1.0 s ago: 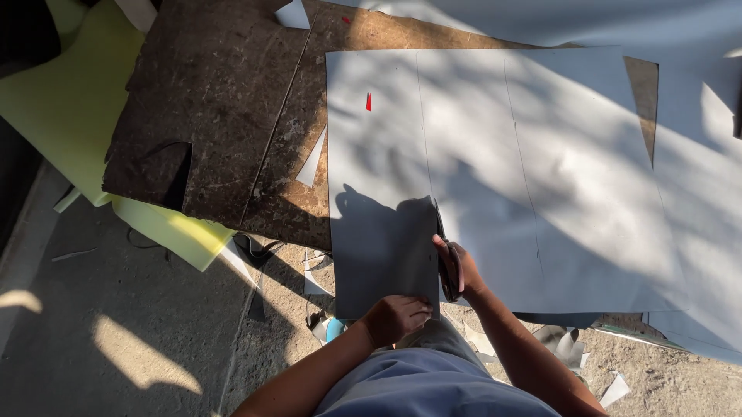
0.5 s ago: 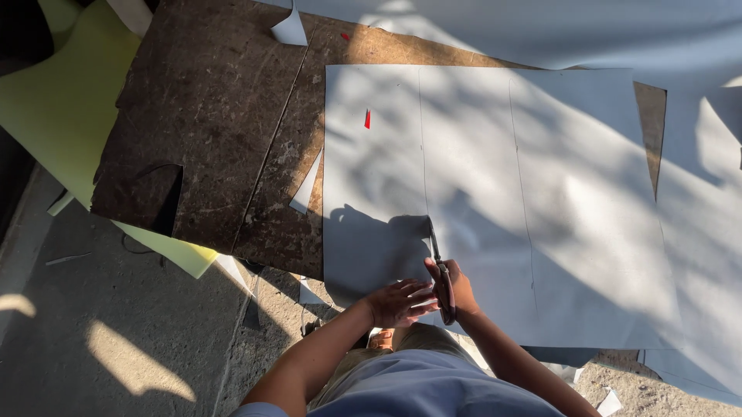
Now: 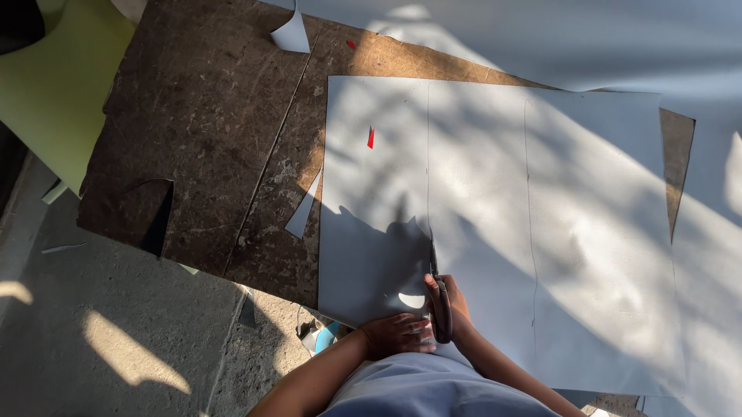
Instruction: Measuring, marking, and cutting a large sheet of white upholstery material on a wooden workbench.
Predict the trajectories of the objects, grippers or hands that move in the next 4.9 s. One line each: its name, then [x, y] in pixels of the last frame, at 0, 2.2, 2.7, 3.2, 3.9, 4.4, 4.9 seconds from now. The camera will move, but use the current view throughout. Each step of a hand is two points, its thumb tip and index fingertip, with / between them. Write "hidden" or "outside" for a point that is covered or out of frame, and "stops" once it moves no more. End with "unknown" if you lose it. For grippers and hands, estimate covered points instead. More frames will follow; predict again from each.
large scissors with dark red handles: [437, 292] hidden [505, 385] outside outside outside outside
wide white upholstery panel: [493, 232] [449, 208] [449, 208] [540, 251] [537, 255] [535, 268] [531, 267]
left hand: [417, 344]/[436, 347] [337, 269]/[344, 237] [363, 267]/[352, 247] [474, 353]/[512, 352] [480, 359]/[490, 355] [496, 370]/[497, 371] [494, 374]/[493, 374]

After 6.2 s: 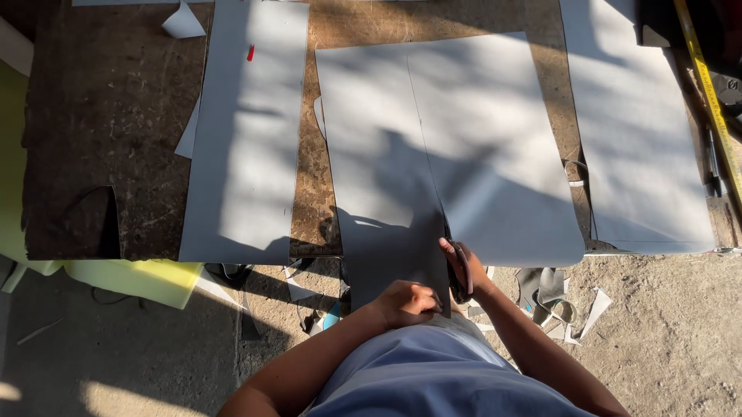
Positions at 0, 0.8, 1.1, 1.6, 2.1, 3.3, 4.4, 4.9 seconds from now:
large scissors with dark red handles: [453, 257] [436, 206] [440, 202] [432, 164] [416, 106] [552, 57] [578, 117] [578, 117]
wide white upholstery panel: [441, 162] [442, 157] [447, 159] [444, 158] [442, 164] [467, 113] stops
long white upholstery strip: hidden hidden hidden hidden hidden [373, 156] [377, 169] [353, 145]
left hand: [434, 311]/[424, 309] [427, 303]/[428, 302] [428, 266]/[442, 259] [429, 257]/[445, 249] [420, 261]/[435, 245] [339, 239]/[315, 237] [357, 219]/[328, 199] [353, 225]/[346, 216]
right hand: [441, 238]/[446, 261] [424, 188]/[437, 219] [427, 185]/[444, 217] [421, 148]/[426, 171] [406, 95]/[418, 121] [540, 58]/[555, 59] [424, 234]/[429, 225] unknown

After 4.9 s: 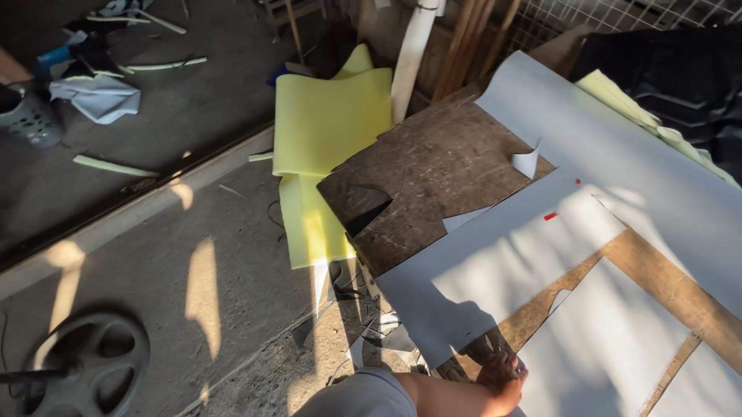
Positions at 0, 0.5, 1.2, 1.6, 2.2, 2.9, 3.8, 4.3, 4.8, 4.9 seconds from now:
wide white upholstery panel: [701, 388] [701, 388] [701, 388] [701, 388] [701, 388] [701, 388] outside outside outside outside
long white upholstery strip: [597, 347] [580, 364] outside outside [487, 252] [466, 240] stops
left hand: [521, 392]/[521, 377] outside/[470, 413] outside [623, 389]/[613, 377] [428, 263]/[431, 259] [573, 339]/[582, 334] outside [552, 397]/[552, 376] outside outside

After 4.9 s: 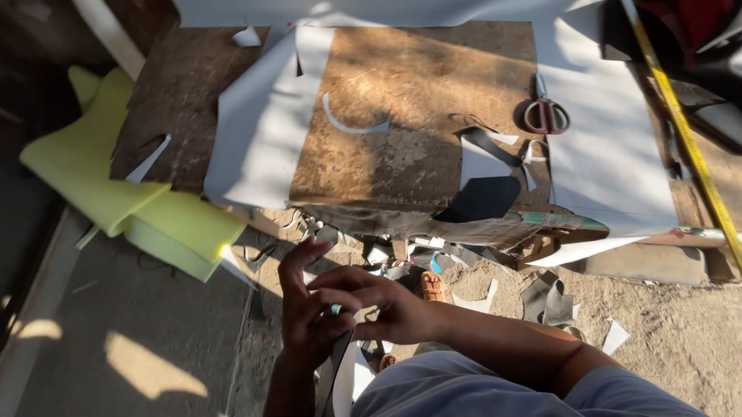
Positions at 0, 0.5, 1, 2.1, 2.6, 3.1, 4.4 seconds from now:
large scissors with dark red handles: [544, 108] [544, 108] [544, 108] [544, 108] [544, 108] [545, 106] [460, 142]
wide white upholstery panel: [336, 371] [324, 337] [309, 337] [379, 185] [418, 124] [442, 132] [437, 169]
left hand: [350, 317]/[352, 304] [290, 341]/[284, 329] [274, 338]/[273, 334] [341, 195]/[330, 192] [349, 134]/[352, 135] [410, 117]/[408, 113] [411, 151]/[411, 148]
right hand: [351, 331]/[329, 307] [351, 296]/[362, 294] [364, 297]/[358, 288] [424, 154]/[422, 152] [463, 106]/[461, 107] [539, 119]/[544, 110] [459, 167]/[447, 140]

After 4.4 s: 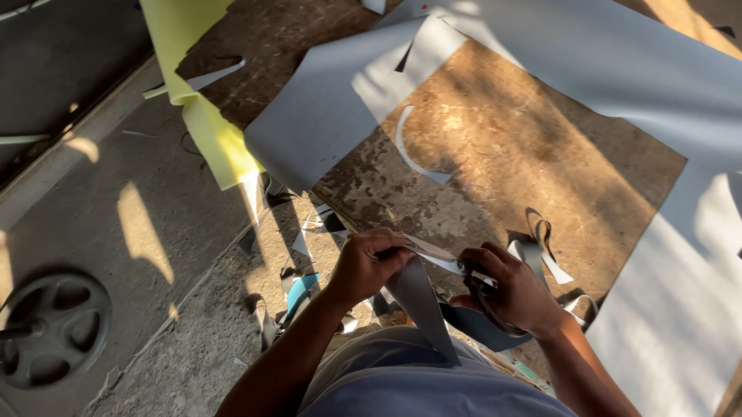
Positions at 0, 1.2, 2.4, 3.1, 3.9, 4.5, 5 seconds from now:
large scissors with dark red handles: [470, 273] hidden [339, 273] [350, 286] [335, 285] [323, 283] [345, 308]
wide white upholstery panel: [417, 295] [244, 278] [248, 321] [221, 328] [225, 309] [221, 312] [253, 300]
left hand: [411, 251]/[415, 246] [222, 255]/[223, 258] [210, 294]/[191, 234] [178, 301]/[185, 249] [189, 283]/[178, 260] [198, 270]/[192, 254] [222, 250]/[231, 254]
right hand: [452, 295]/[458, 260] [192, 229]/[177, 188] [285, 309]/[316, 247] [302, 304]/[329, 273] [288, 286]/[316, 267] [276, 288]/[304, 263] [299, 318]/[326, 298]

